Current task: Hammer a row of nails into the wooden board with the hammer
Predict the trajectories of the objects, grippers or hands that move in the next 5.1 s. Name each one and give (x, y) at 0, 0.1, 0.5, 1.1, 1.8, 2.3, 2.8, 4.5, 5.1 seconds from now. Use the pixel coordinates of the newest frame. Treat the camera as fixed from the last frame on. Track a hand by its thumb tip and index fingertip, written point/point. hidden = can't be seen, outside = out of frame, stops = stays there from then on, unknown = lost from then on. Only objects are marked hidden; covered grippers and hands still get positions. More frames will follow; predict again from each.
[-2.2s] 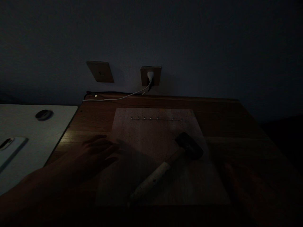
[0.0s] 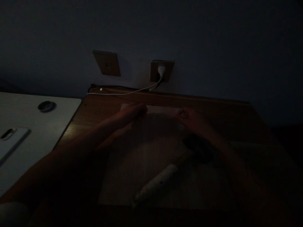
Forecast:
wooden board: (162, 151) (162, 151) (162, 151) (162, 151) (162, 151) (162, 151) (162, 151) (152, 154) (93, 153)
left hand: (146, 108)/(142, 113) (148, 112)/(145, 116) (149, 116)/(150, 116) (152, 104)/(147, 111) (141, 106)/(145, 111) (147, 111)/(152, 123) (153, 122)/(155, 135) (94, 158)/(99, 149) (31, 152)/(32, 150)
right hand: (172, 115)/(177, 119) (171, 117)/(175, 120) (183, 103)/(187, 109) (166, 116)/(167, 118) (157, 115)/(159, 119) (151, 118)/(152, 120) (148, 132)/(140, 127) unknown

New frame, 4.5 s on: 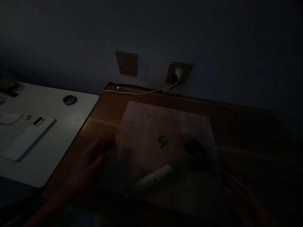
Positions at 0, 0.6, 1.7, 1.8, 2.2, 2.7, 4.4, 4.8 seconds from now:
black mallet with white grip: (174, 166) (174, 166) (174, 166) (174, 166) (174, 166) (199, 184) hidden (138, 155)
wooden board: (165, 153) (111, 145) (184, 170) (186, 171) (184, 162) stops
left hand: (112, 149)/(115, 142) (60, 138)/(59, 136) (138, 164)/(146, 155) (146, 174)/(158, 162) (151, 191)/(163, 172) (171, 224)/(171, 198) unknown

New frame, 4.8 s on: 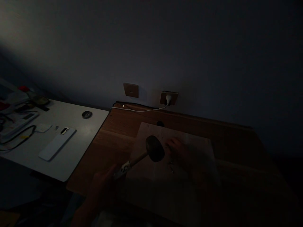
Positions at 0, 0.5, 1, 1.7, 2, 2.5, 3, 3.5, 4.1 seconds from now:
black mallet with white grip: (137, 160) (129, 152) (130, 148) (134, 145) (139, 144) (140, 141) (137, 143) (137, 142) (147, 141)
small metal nail: (167, 147) (154, 134) (151, 132) (153, 134) hidden hidden hidden hidden hidden
small metal nail: hidden hidden hidden hidden hidden (169, 148) (158, 131) (157, 133) hidden
left hand: (119, 175)/(123, 167) (119, 170)/(121, 169) (123, 164)/(124, 167) (127, 160)/(128, 162) (129, 158)/(130, 157) (132, 156)/(132, 158) (127, 159)/(128, 159) (127, 158)/(129, 158) (136, 156)/(138, 152)
right hand: (169, 147)/(164, 147) (157, 138)/(153, 136) (153, 133)/(148, 132) (154, 135)/(148, 128) (169, 139)/(167, 128) (171, 152)/(165, 147) (161, 137)/(155, 130) (159, 135)/(156, 129) (178, 149)/(173, 145)

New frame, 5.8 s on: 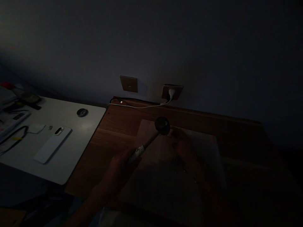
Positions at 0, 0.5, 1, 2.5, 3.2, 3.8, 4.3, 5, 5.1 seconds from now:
black mallet with white grip: (148, 143) (155, 144) (141, 142) (148, 144) (147, 145) (158, 145) (167, 144) (151, 142) (151, 144)
small metal nail: hidden (175, 162) (174, 142) hidden hidden hidden (172, 136) stops
small metal nail: hidden hidden hidden (178, 154) (177, 132) (178, 136) hidden hidden hidden
small metal nail: hidden hidden hidden hidden hidden hidden (188, 159) (189, 138) (187, 137)
left hand: (138, 159)/(140, 156) (142, 161)/(144, 154) (134, 158)/(134, 156) (140, 160)/(140, 153) (139, 161)/(139, 157) (148, 162)/(149, 156) (155, 159)/(157, 152) (142, 160)/(142, 152) (142, 161)/(142, 153)
right hand: (167, 137)/(167, 129) (180, 163)/(170, 159) (176, 145)/(171, 142) (179, 152)/(175, 151) (181, 142)/(172, 130) (178, 137)/(174, 130) (192, 159)/(187, 156) (191, 144)/(185, 138) (189, 143)/(183, 136)

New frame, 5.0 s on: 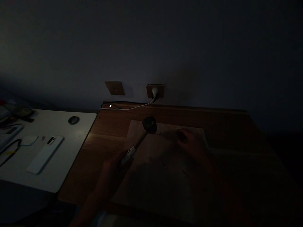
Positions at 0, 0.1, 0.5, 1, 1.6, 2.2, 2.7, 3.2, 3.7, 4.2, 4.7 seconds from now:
black mallet with white grip: (139, 142) (139, 143) (143, 143) (163, 142) (148, 141) (144, 142) (148, 142) (168, 144) (160, 143) (146, 144) (152, 148)
small metal nail: (177, 134) (175, 133) (171, 132) hidden hidden hidden hidden hidden hidden hidden hidden
small metal nail: hidden hidden hidden hidden (187, 151) (179, 135) (180, 133) (180, 135) stops
small metal nail: hidden hidden hidden hidden hidden hidden hidden hidden hidden (199, 170) (187, 173)
left hand: (130, 160)/(131, 153) (129, 161)/(131, 153) (132, 161)/(135, 154) (149, 157)/(151, 150) (137, 158)/(139, 150) (135, 160)/(136, 152) (138, 159)/(140, 151) (156, 158)/(159, 151) (149, 159)/(151, 152) (135, 162)/(136, 154) (139, 165)/(141, 156)
right hand: (179, 139)/(173, 134) (178, 138)/(172, 133) (174, 136)/(170, 131) (187, 148)/(185, 143) (187, 151)/(180, 149) (183, 141)/(175, 134) (183, 138)/(177, 131) (187, 142)/(189, 134) (169, 165)/(160, 157) (203, 151)/(197, 145) (191, 181)/(178, 173)

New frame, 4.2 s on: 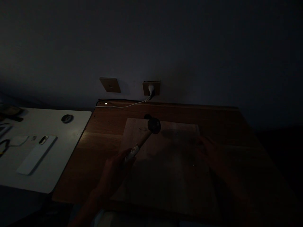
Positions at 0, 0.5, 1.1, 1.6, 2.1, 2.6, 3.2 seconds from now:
black mallet with white grip: (143, 141) (149, 145) (146, 147) (152, 147) (166, 141) (173, 140) (168, 164)
small metal nail: (194, 165) (183, 168) (186, 133) (184, 135) (191, 134) (191, 133) (193, 132)
left hand: (132, 159)/(133, 152) (136, 162)/(138, 154) (133, 165)/(136, 155) (139, 163)/(142, 154) (153, 155)/(157, 148) (158, 154)/(163, 148) (146, 185)/(155, 166)
right hand: (198, 147)/(193, 141) (186, 176)/(174, 169) (186, 133)/(183, 132) (185, 135)/(183, 134) (185, 134)/(184, 133) (195, 142)/(201, 134) (208, 159)/(209, 155)

